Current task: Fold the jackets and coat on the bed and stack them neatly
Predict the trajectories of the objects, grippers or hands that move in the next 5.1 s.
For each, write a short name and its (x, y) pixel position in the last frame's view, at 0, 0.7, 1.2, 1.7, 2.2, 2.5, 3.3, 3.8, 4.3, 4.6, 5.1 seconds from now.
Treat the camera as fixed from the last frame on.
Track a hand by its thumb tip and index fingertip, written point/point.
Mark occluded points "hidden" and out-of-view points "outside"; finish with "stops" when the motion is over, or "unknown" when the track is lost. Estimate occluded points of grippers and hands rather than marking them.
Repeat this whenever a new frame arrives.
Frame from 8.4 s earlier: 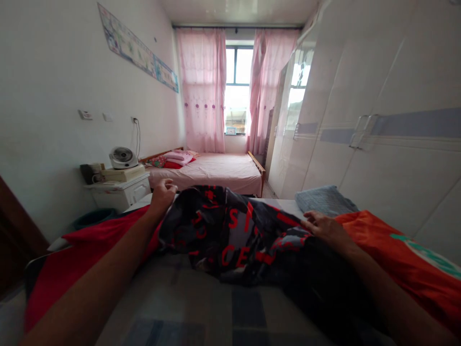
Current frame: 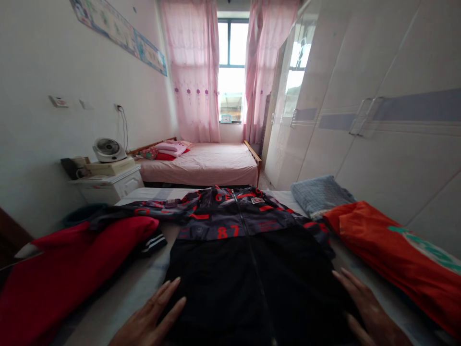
black jacket with red and grey print: (245, 248) (243, 246) (236, 250) (235, 251) (237, 244) (234, 245) (233, 252) (234, 253) (239, 251) stops
left hand: (160, 331)/(189, 303) (149, 291)/(156, 282) unknown
right hand: (350, 312)/(337, 276) (346, 303)/(339, 280) (363, 314)/(348, 301) (357, 297)/(345, 286) (330, 221)/(326, 220) (352, 199)/(346, 191) outside/(249, 323) outside/(224, 334) (245, 331)/(241, 343) (265, 285)/(254, 269) (311, 245)/(313, 227)

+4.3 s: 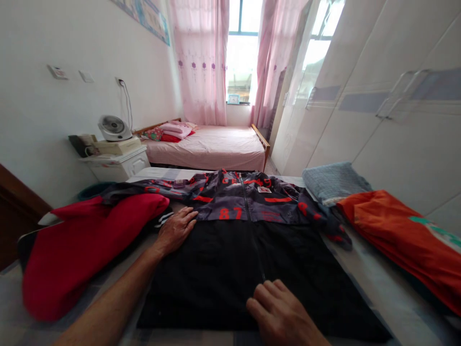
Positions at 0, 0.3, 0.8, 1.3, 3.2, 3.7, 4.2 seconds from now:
black jacket with red and grey print: (250, 232) (249, 229) (249, 229) (251, 214) hidden (237, 218) (238, 216)
left hand: (196, 221)/(198, 213) (207, 217)/(209, 209) (226, 224)/(231, 217) (254, 229)/(258, 230) unknown
right hand: (258, 303)/(254, 313) (279, 265)/(268, 249) (324, 231)/(328, 213) (331, 174)/(324, 174) unknown

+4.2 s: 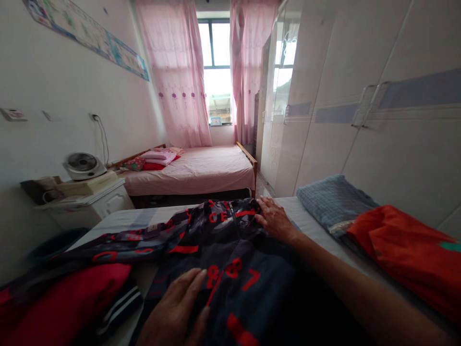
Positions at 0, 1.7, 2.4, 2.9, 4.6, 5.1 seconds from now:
black jacket with red and grey print: (230, 271) (231, 265) (233, 280) (233, 284) (230, 253) (225, 251)
left hand: (214, 315)/(219, 276) (60, 264)/(46, 282) outside/(223, 343) (167, 269)/(170, 249) unknown
right hand: (258, 217)/(258, 202) (279, 247)/(269, 239) (273, 240)/(270, 230) (264, 300)/(269, 302) (241, 200)/(244, 198) (239, 195)/(241, 196)

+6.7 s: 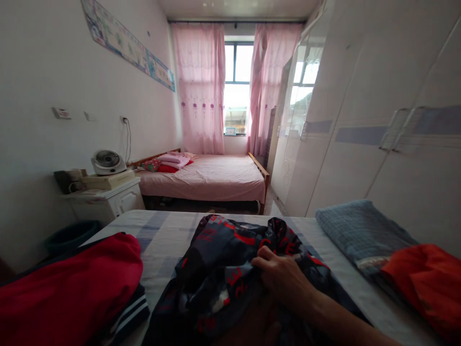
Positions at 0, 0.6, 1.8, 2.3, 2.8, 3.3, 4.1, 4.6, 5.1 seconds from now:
black jacket with red and grey print: (249, 288) (257, 302) (244, 299) outside hidden outside outside outside outside
left hand: (278, 324)/(278, 286) (232, 292)/(242, 273) (278, 340)/(277, 298) outside unknown
right hand: (264, 274)/(251, 268) (294, 274)/(284, 269) (254, 231)/(257, 226) outside unknown

